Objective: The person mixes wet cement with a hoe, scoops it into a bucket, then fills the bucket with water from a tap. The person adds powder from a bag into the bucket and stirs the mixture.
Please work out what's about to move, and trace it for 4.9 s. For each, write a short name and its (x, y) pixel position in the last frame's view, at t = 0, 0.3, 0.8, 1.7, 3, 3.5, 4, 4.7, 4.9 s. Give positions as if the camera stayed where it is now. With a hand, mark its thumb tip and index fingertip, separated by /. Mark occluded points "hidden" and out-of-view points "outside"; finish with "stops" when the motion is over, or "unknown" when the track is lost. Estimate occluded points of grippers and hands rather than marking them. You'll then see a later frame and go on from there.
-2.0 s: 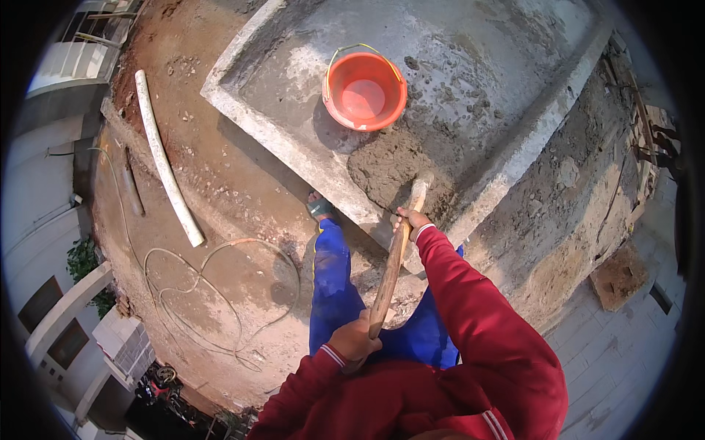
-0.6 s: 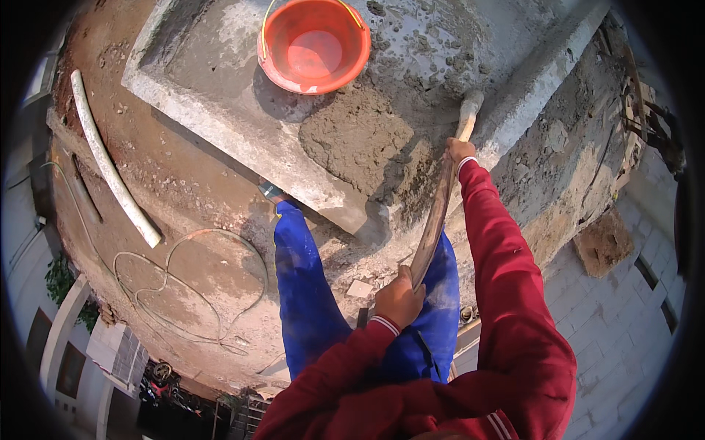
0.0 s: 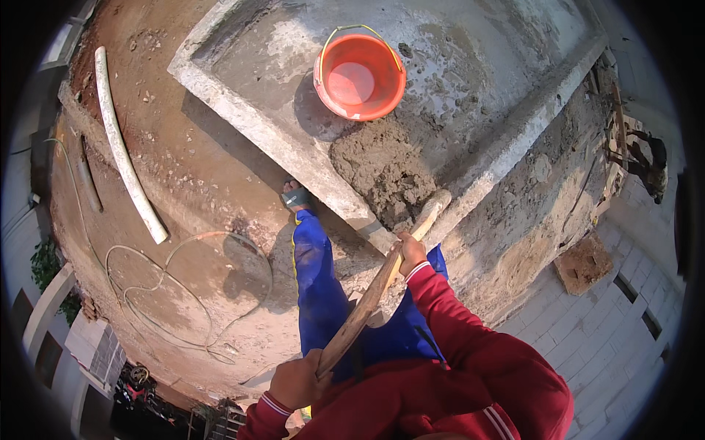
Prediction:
wooden-handled hoe: (383, 277) (385, 257) (391, 253) (436, 205) (406, 214) (409, 186) (356, 222) (388, 253) (439, 239)
left hand: (331, 373)/(318, 358) (268, 310)/(267, 304) (361, 368)/(346, 364) (379, 297)/(368, 286) (383, 315)/(368, 309) (361, 271)/(349, 259) (354, 338)/(335, 336) (369, 361)/(353, 359) (386, 336)/(375, 329)
right hand: (397, 232)/(397, 234) (396, 235)/(397, 236) (386, 232)/(389, 230) (449, 164)/(449, 167) (407, 179)/(407, 180) (422, 145)/(423, 147) (352, 191)/(352, 194) (386, 224)/(387, 225) (446, 203)/(448, 203)

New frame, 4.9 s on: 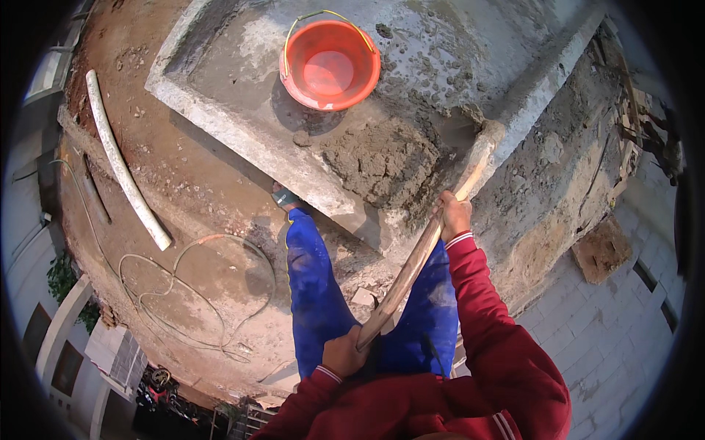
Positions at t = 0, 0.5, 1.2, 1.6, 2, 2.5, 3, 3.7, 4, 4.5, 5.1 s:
wooden-handled hoe: (431, 234) (356, 277) (427, 191) (412, 237) (404, 235) (467, 234) (377, 153) (434, 176) (406, 218) (409, 231) (372, 179)
left hand: (371, 342)/(360, 333) (282, 361)/(271, 356) (373, 292)/(363, 283) (371, 355)/(358, 350) (399, 342)/(373, 333) outside (403, 325)/(390, 293) (406, 290)/(387, 277) (445, 327)/(415, 321) outside (327, 300)/(319, 288)
right hand: (440, 193)/(444, 192) (377, 239)/(378, 240) (434, 152)/(436, 155) (412, 209)/(416, 206) (402, 198)/(401, 201) (428, 157)/(432, 160) (364, 116)/(371, 110) (433, 121)/(434, 123) (382, 175)/(384, 175) (417, 129)/(421, 130) (382, 130)/(392, 125)

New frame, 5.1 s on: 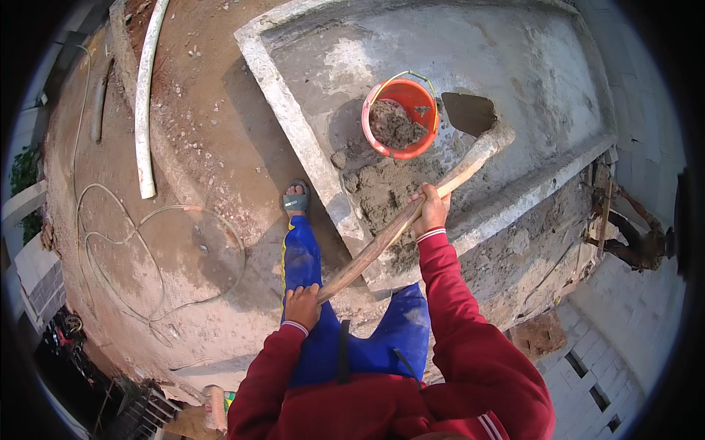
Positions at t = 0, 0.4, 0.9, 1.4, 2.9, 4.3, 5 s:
wooden-handled hoe: (405, 218) (431, 253) (449, 288) (371, 220) (418, 285) (369, 245) (404, 255)
left hand: (323, 306)/(320, 294) (408, 341)/(391, 329) (478, 391)/(441, 376) (274, 313)/(267, 287) (411, 384)/(385, 368) (354, 335)/(337, 331) (378, 329)/(364, 320)
right hand: (428, 185)/(435, 184) (431, 221)/(431, 224) (428, 234)/(430, 235) (404, 175)/(405, 176) (417, 244)/(417, 245) (370, 205)/(368, 209) (409, 219)/(408, 221)

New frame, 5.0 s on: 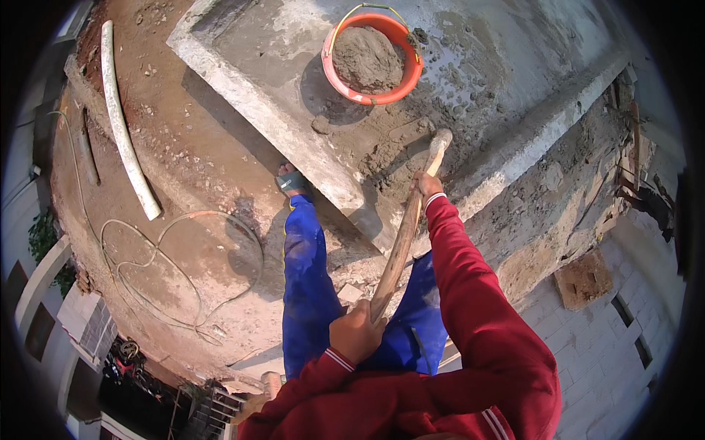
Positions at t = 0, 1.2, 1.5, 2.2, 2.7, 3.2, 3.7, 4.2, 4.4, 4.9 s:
wooden-handled hoe: (410, 220) (342, 192) (409, 214) (365, 208) (359, 168) (355, 207) (349, 234) (423, 220) (451, 230) (591, 365)
orange bucket with yellow handle: (371, 59) (371, 59) (371, 59) (371, 59) (372, 57) (369, 55) (504, 181) (510, 308) (493, 320) (440, 329)
left hand: (385, 319)/(367, 310) (250, 302)/(239, 279) (285, 316)/(277, 303) (316, 301)/(299, 302) (301, 287)/(286, 284) (298, 302)/(285, 303) (285, 294)/(275, 292) (350, 274)/(337, 258) (404, 277)/(397, 240) (599, 407)/(619, 397)
right hand: (414, 173)/(414, 176) (366, 146)/(372, 144) (440, 166)/(447, 165) (413, 73)/(419, 65) (385, 19)/outside (377, 84)/(387, 79) (525, 198)/(514, 201) (501, 323)/(496, 324) (483, 332)/(481, 335) (435, 342)/(434, 341)

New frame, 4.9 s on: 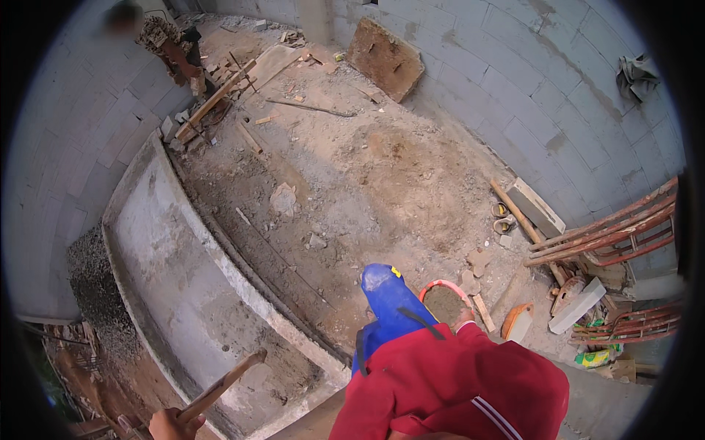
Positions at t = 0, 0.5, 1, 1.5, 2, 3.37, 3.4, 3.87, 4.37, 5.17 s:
wooden-handled hoe: (224, 385) (315, 191) (344, 128) (339, 119) (348, 107) hidden hidden hidden hidden hidden
orange bucket with yellow handle: (445, 305) (468, 295) (461, 212) (418, 146) (404, 145) hidden hidden hidden hidden hidden
left hand: (201, 422)/(182, 416) (285, 206)/(267, 202) (319, 137)/(300, 143) (321, 121)/(305, 122) (331, 100)/(318, 100) (446, 195)/(440, 197) (446, 204)/(440, 205) (473, 289)/(467, 288) (486, 342)/(481, 339) (461, 400)/(459, 395)
right hand: (461, 307)/(460, 308) (475, 293)/(473, 295) (474, 213)/(472, 215) (430, 147)/(430, 150) (418, 149)/(421, 153) (342, 313)/(339, 308) (339, 312)/(335, 308) (347, 339)/(346, 339) (360, 333)/(355, 332) (363, 439)/(364, 436)

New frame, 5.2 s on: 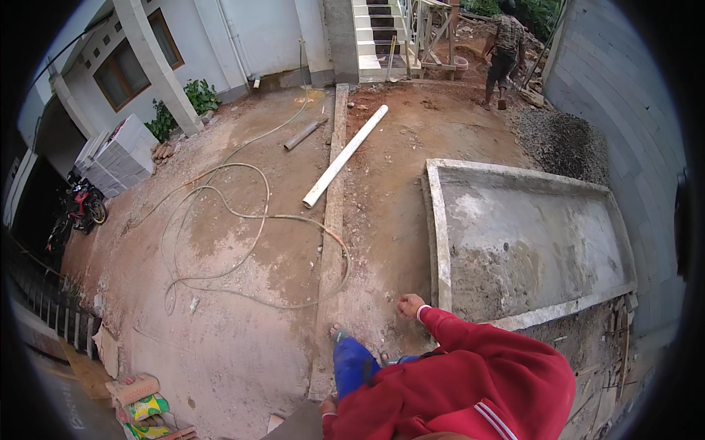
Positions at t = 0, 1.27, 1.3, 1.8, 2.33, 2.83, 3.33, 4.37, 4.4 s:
left hand: (328, 394)/(330, 394) (339, 171)/(339, 175) (340, 170)/(341, 175) (374, 85)/(374, 88) (401, 87)/(400, 91) (434, 72)/(433, 77) (460, 50)/(460, 53) stops
right hand: (398, 305)/(397, 307) (444, 153)/(443, 156) (443, 146)/(442, 149) (446, 134)/(446, 137) (470, 103)/(470, 105) (479, 80)/(478, 81) (478, 61)/(477, 62) (466, 61)/(466, 64) (465, 60)/(465, 64)

